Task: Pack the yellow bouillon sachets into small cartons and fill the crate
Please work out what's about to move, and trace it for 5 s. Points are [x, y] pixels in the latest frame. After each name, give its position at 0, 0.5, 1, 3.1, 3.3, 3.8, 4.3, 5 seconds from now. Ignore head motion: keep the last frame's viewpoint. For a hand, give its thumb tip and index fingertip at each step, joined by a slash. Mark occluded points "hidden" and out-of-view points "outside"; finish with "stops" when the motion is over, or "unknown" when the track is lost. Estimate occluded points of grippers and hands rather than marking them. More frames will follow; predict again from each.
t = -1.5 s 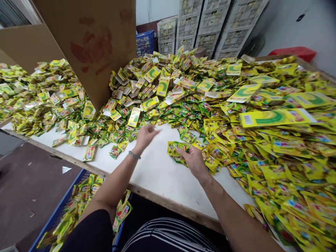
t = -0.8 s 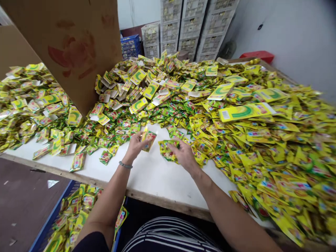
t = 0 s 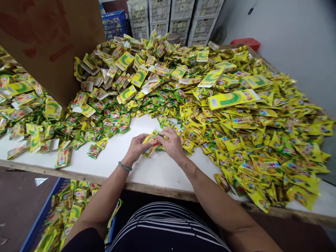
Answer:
small yellow carton: [233, 99] [233, 99] [233, 99] [188, 108] [164, 117] stops
small yellow carton: [211, 78] [211, 78] [211, 78] [211, 78] [211, 78] [203, 83] [176, 77] hidden
left hand: [156, 142]/[153, 138] [149, 134]/[146, 127] [153, 139]/[147, 132] [120, 164]/[117, 157] [117, 138]/[112, 132] [106, 81]/[101, 83] [139, 95]/[132, 85] [160, 143]/[154, 137]
right hand: [157, 133]/[157, 135] [155, 134]/[154, 131] [155, 136]/[152, 138] [193, 97]/[200, 87] [167, 94]/[167, 86] [201, 75]/[211, 74] [164, 88]/[177, 72] [163, 132]/[160, 130]

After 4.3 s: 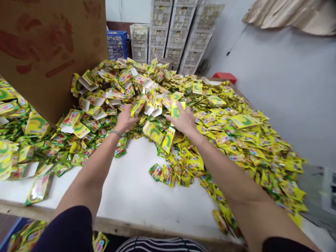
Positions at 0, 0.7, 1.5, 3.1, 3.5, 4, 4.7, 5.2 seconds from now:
bunch of green and yellow sachets: hidden [161, 170] [163, 180] [164, 193] [164, 193] [162, 196] [164, 194] [161, 194]
left hand: [139, 118]/[133, 107] [159, 173]/[152, 164] [157, 179]/[153, 178] [91, 247]/[86, 237] [93, 240]/[89, 223] outside outside [73, 247]/[69, 222]
right hand: [166, 116]/[178, 103] [162, 160]/[159, 156] [166, 185]/[172, 187] [161, 196]/[172, 199] [161, 197]/[171, 198] [161, 199]/[170, 201] [163, 196]/[171, 199] [160, 198]/[169, 201]

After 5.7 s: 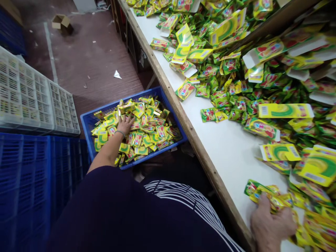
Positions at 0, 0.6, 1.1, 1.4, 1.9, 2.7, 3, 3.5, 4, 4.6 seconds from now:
small yellow carton: [281, 152] [281, 152] [281, 152] [301, 147] [283, 187] [271, 197] [267, 205] [265, 205] stops
bunch of green and yellow sachets: [265, 194] [266, 198] [287, 201] [313, 213] outside outside [317, 215] [307, 208] [319, 215] [321, 218]
left hand: [132, 128]/[135, 118] [107, 137]/[106, 130] [234, 136]/[229, 131] [308, 162]/[297, 140] [303, 204]/[281, 185] [312, 219]/[288, 194] [310, 228]/[290, 206] [309, 227]/[288, 206] [309, 229]/[287, 206] [306, 229]/[285, 204]
right hand: [259, 195]/[272, 207] [261, 198]/[273, 211] [292, 205]/[287, 211] [328, 223]/[311, 224] outside/[335, 225] outside/[329, 219] [314, 210]/[320, 218] [301, 204]/[310, 207] outside/[324, 215] [335, 217]/[323, 216]

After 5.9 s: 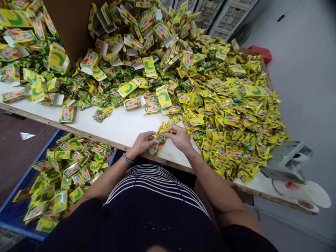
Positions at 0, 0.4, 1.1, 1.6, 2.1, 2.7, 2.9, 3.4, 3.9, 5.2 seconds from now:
left hand: [161, 142]/[160, 138] [161, 144]/[160, 138] [158, 142]/[160, 139] [156, 141]/[150, 132] [156, 141]/[149, 132] [157, 142]/[149, 133] [157, 141]/[153, 136] [157, 141]/[150, 134] [157, 142]/[152, 134] [158, 142]/[158, 137]
right hand: [160, 132]/[164, 132] [159, 136]/[162, 137] [156, 138]/[156, 139] [160, 138]/[158, 135] [158, 137]/[155, 137] [160, 132]/[159, 137] [160, 130]/[161, 139] [158, 136]/[155, 136] [158, 136]/[156, 138] [159, 141]/[154, 137]

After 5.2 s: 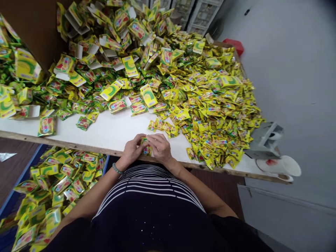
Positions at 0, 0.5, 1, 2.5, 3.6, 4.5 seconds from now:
small yellow carton: [147, 147] [62, 165] hidden hidden hidden hidden
small yellow carton: [118, 105] [118, 105] [118, 105] [118, 105] [118, 105] [134, 122]
bunch of green and yellow sachets: hidden hidden [159, 130] [148, 137] [148, 132] [154, 118]
left hand: [148, 143]/[148, 137] [67, 155]/[61, 155] [82, 111]/[76, 111] [145, 133]/[142, 137] [149, 130]/[144, 131] [135, 129]/[132, 118]
right hand: [150, 141]/[144, 138] [159, 133]/[157, 127] [159, 128]/[158, 126] [150, 136]/[147, 131] [149, 131]/[147, 129] [151, 119]/[151, 120]

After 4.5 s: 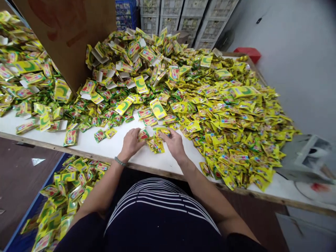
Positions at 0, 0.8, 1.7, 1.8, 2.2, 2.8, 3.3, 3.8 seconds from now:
small yellow carton: [143, 134] [149, 147] [149, 160] stops
bunch of green and yellow sachets: [162, 131] [159, 135] [151, 145] [152, 147] hidden hidden hidden hidden
left hand: [144, 141]/[141, 131] [149, 151]/[148, 140] [153, 154]/[152, 149] [153, 155]/[152, 149] [153, 154]/[152, 147] [150, 153]/[143, 144] [152, 154]/[148, 148] [153, 154]/[145, 147]
right hand: [159, 132]/[159, 133] [156, 136]/[155, 133] [152, 145]/[150, 144] [153, 144]/[152, 146] [148, 148]/[151, 153] [158, 145]/[157, 142] [156, 147]/[154, 144] [155, 150]/[151, 149]

